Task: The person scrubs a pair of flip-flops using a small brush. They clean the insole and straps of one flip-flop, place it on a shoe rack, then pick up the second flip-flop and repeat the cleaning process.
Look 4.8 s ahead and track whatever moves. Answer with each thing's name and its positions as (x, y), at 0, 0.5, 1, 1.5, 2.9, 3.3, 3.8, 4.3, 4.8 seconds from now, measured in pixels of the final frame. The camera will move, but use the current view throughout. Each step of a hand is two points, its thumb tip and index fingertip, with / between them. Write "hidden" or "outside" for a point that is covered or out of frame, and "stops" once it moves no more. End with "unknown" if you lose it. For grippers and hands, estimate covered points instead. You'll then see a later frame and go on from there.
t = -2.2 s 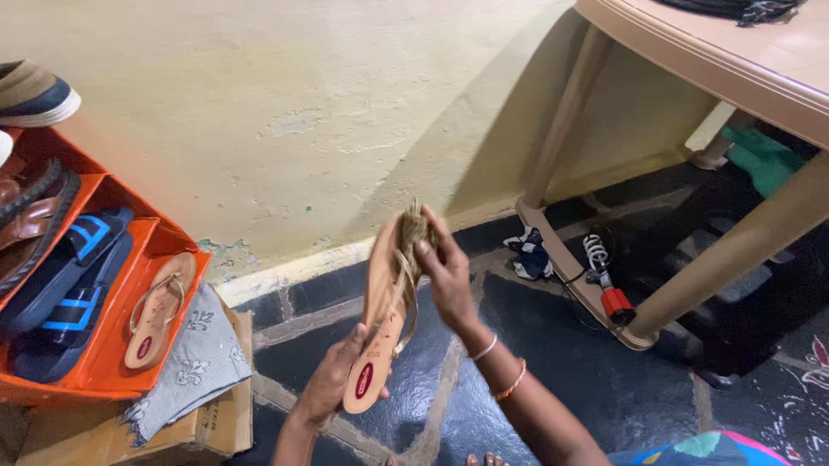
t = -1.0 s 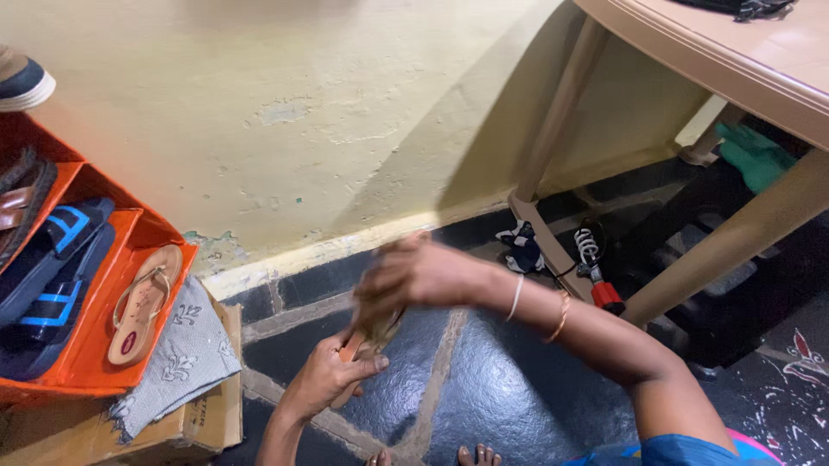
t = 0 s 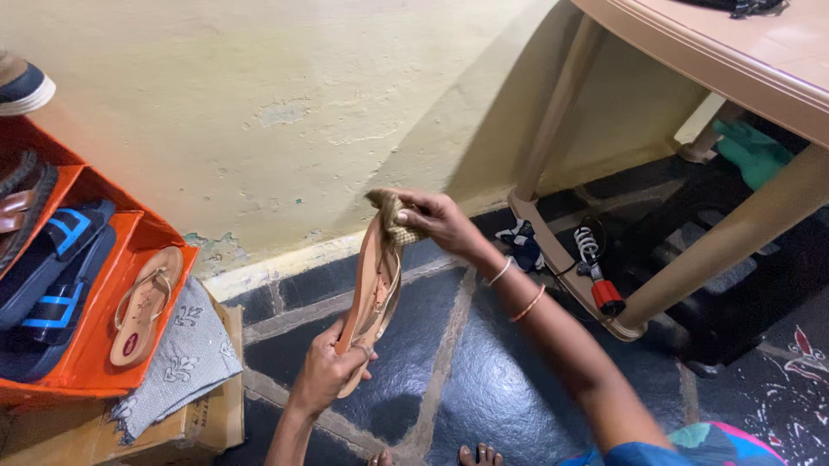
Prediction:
tan flip-flop with gold straps: (372, 298) (352, 289) (365, 311) (362, 309) (274, 270) (276, 269) (270, 264) (252, 268) (229, 275)
small olive-yellow scrubber: (395, 216) (382, 259) (343, 338) (346, 330) (316, 330) (300, 309) (283, 299) (291, 302) (295, 333)
left hand: (367, 346)/(366, 308) (359, 333)/(365, 321) (358, 355)/(358, 346) (354, 356)/(353, 347) (261, 317)/(297, 286) (288, 320)/(314, 296) (274, 314)/(301, 288) (267, 313)/(295, 288) (253, 314)/(267, 296)
right hand: (398, 217)/(378, 192) (385, 254)/(370, 245) (358, 322)/(315, 335) (357, 319)/(321, 331) (332, 337)/(333, 314) (305, 350)/(308, 302) (294, 343)/(298, 305) (305, 334)/(297, 290) (309, 360)/(291, 338)

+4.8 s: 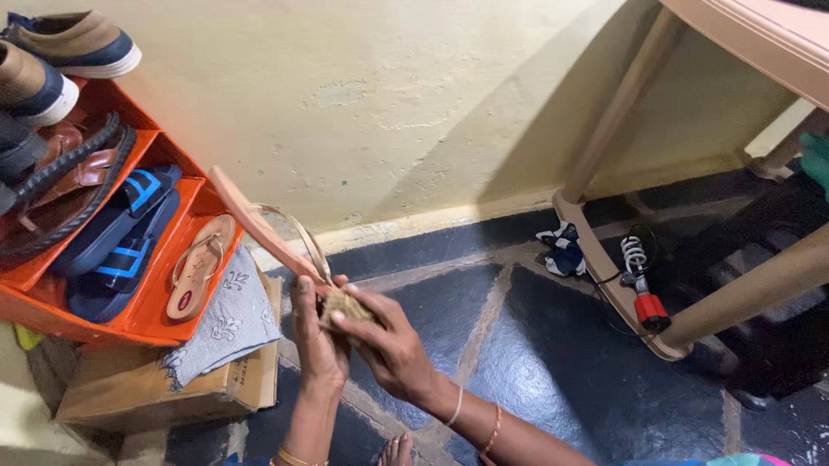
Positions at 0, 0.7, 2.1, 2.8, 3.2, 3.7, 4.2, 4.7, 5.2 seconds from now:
tan flip-flop with gold straps: (285, 247) (275, 265) (376, 268) (354, 272) (388, 288) (392, 289) (408, 286) (432, 276) (432, 269)
small olive-yellow scrubber: (342, 311) (375, 320) hidden (378, 325) (403, 240) (410, 261) (427, 289) (465, 210) (434, 263)
left hand: (305, 287)/(316, 272) (261, 295)/(304, 260) (391, 294)/(394, 267) (353, 284)/(363, 268) (375, 295)/(394, 277) (387, 295)/(403, 283) (417, 313)/(401, 272) (413, 330)/(407, 263) (412, 322)/(411, 287)
right hand: (352, 338)/(338, 315) (377, 349)/(373, 323) (356, 382)/(336, 382) (398, 342)/(391, 333) (416, 257)/(408, 253) (421, 275)/(412, 273) (441, 307)/(434, 299) (462, 244)/(454, 225) (433, 290)/(417, 285)

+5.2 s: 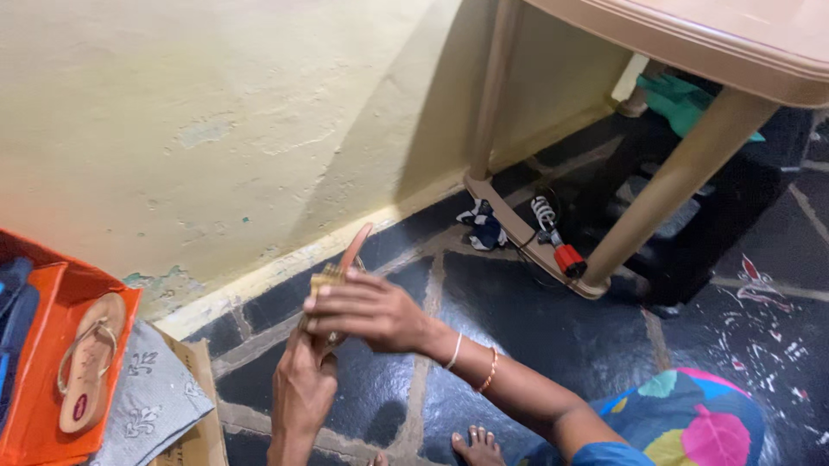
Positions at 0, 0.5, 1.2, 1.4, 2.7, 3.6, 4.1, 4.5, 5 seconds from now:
tan flip-flop with gold straps: (337, 291) (360, 328) (348, 320) (344, 316) (324, 311) (317, 313) stops
small olive-yellow scrubber: (325, 290) (367, 252) (348, 279) (350, 279) (337, 261) (319, 242) (290, 312) (295, 302) (310, 247)
left hand: (329, 352)/(319, 316) (365, 364)/(348, 310) (357, 359)/(341, 312) (359, 357)/(334, 310) (268, 336)/(329, 310) (268, 338)/(316, 309) (254, 339)/(318, 322) (253, 338)/(317, 314) (254, 340)/(308, 302)
right hand: (331, 317)/(311, 317) (368, 289)/(366, 277) (359, 288)/(356, 284) (355, 294)/(355, 294) (342, 282)/(335, 258) (325, 248)/(316, 248) (316, 313)/(304, 314) (327, 310)/(314, 314) (331, 273)/(319, 277)

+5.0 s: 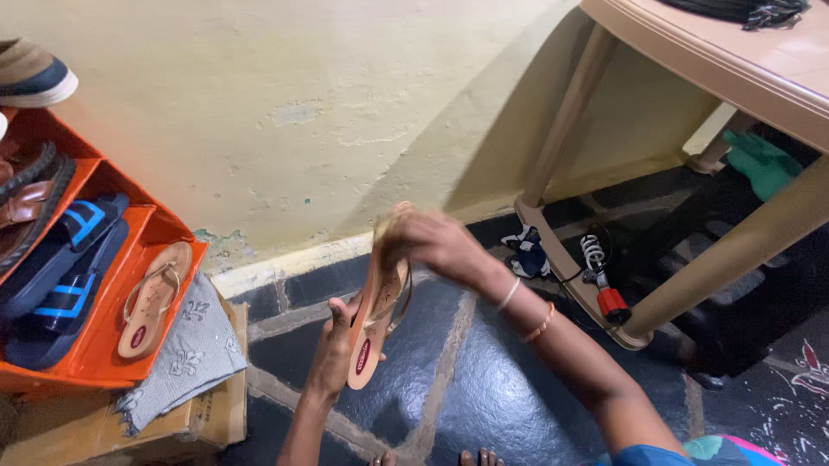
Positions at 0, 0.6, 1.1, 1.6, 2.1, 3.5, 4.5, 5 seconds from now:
small olive-yellow scrubber: (387, 234) (393, 220) (405, 206) (421, 236) (385, 259) (418, 269) (400, 312) (394, 319)
left hand: (333, 307)/(374, 285) (349, 318)/(367, 286) (340, 316)/(369, 287) (321, 310)/(378, 289) (343, 318)/(378, 294) (306, 314)/(373, 282) stops
right hand: (402, 261)/(390, 263) (407, 242)/(398, 244) (417, 225)/(408, 221) (416, 248)/(406, 242) (399, 278)/(386, 276) (415, 284)/(402, 281) (404, 317)/(395, 298) (400, 317)/(390, 301)

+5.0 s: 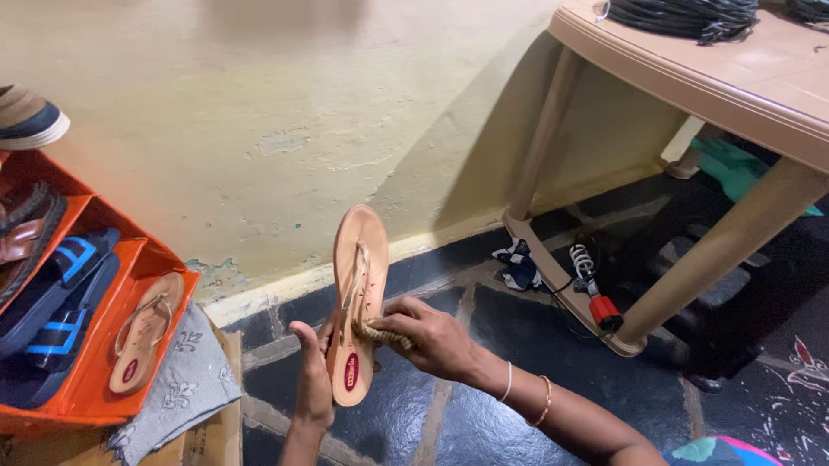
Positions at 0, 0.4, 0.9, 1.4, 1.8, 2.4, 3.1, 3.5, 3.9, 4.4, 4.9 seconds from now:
tan flip-flop with gold straps: (358, 304) (366, 306) (367, 306) (366, 307) (380, 322) (378, 325) (372, 319) (376, 317) (377, 321) (371, 305) (300, 290)
small olive-yellow scrubber: (381, 334) (391, 297) (389, 319) (383, 324) (397, 245) (372, 285) (377, 257) (369, 291) (359, 315) (398, 227) (365, 304)
left hand: (293, 328)/(357, 305) (305, 332)/(361, 306) (305, 328)/(367, 304) (304, 329)/(364, 308) (330, 334)/(371, 312) (330, 337)/(364, 313) (356, 334)/(372, 322) (326, 327)/(365, 320) (326, 324)/(372, 339) (323, 319)/(369, 317) (272, 323)/(312, 298)
right hand: (387, 332)/(377, 317) (392, 304)/(391, 294) (388, 326)/(387, 309) (390, 321)/(386, 307) (408, 280)/(394, 277) (387, 314)/(366, 305) (393, 286)/(375, 283) (391, 321)/(369, 316) (382, 339)/(369, 348) (400, 236)/(388, 226) (372, 311)/(359, 289)

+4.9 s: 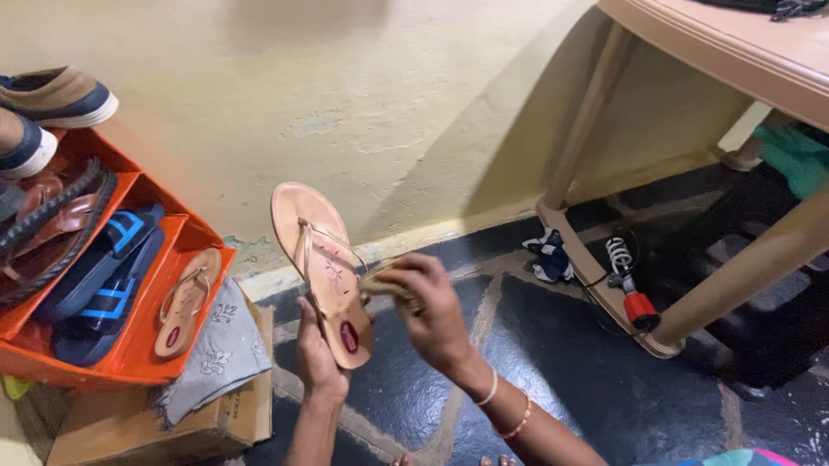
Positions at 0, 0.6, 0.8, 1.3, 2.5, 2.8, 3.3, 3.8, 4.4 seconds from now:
tan flip-flop with gold straps: (325, 272) (323, 271) (304, 273) (324, 269) (373, 297) (371, 301) (363, 297) (329, 295) (384, 299)
small olive-yellow scrubber: (387, 289) (349, 333) (344, 344) (342, 293) (401, 244) (392, 248) (380, 273) (361, 336) (405, 217)
left hand: (298, 301)/(336, 280) (295, 306)/(331, 282) (283, 304)/(328, 276) (312, 306)/(339, 286) (369, 317)/(382, 310) (362, 319)/(379, 312) (354, 315)/(374, 317) (329, 306)/(343, 309) (393, 335)/(366, 286)
right hand: (394, 296)/(382, 273) (354, 371)/(344, 329) (359, 380)/(344, 337) (338, 325)/(328, 282) (412, 247)/(400, 230) (407, 258)/(396, 241) (392, 271)/(383, 268) (371, 354)/(362, 338) (418, 226)/(407, 206)

